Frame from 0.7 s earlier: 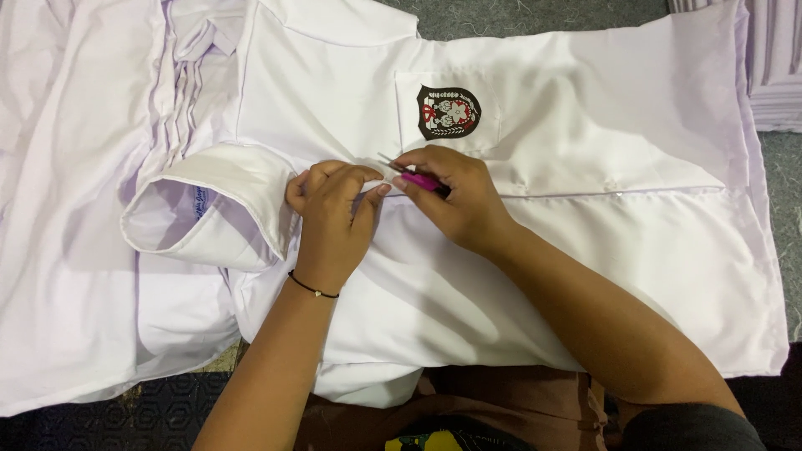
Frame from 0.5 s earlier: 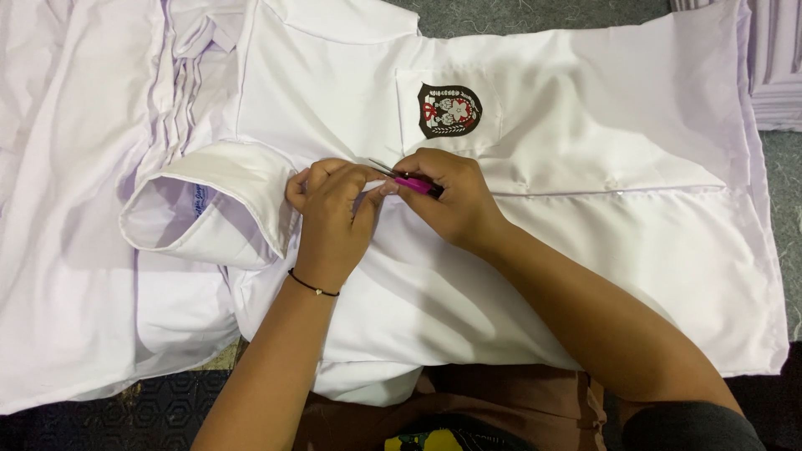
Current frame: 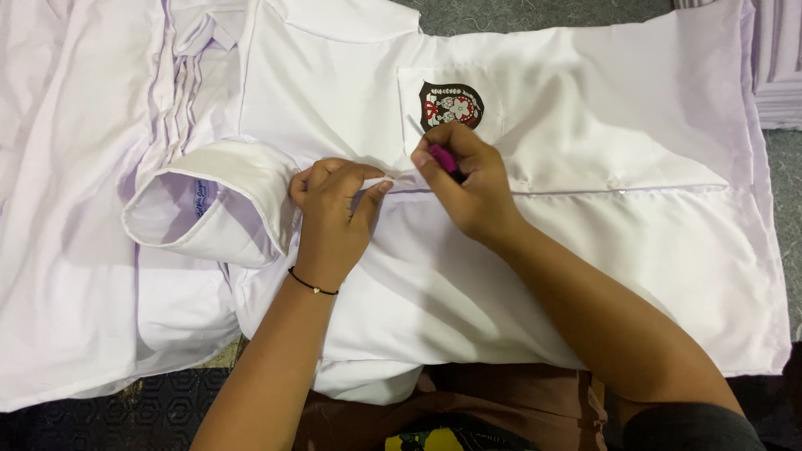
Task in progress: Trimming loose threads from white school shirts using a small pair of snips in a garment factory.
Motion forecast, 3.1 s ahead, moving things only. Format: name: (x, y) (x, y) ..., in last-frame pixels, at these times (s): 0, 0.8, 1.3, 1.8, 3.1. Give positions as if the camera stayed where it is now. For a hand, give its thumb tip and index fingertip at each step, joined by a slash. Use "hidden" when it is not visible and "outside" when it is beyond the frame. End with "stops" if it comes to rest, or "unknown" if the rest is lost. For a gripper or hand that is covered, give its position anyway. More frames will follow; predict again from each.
pink and black thread snips: (437, 152) (409, 183) (410, 186) (412, 185) (417, 185)
right hand: (422, 154)/(417, 153) (400, 189)/(399, 178) (399, 189)/(400, 181) stops

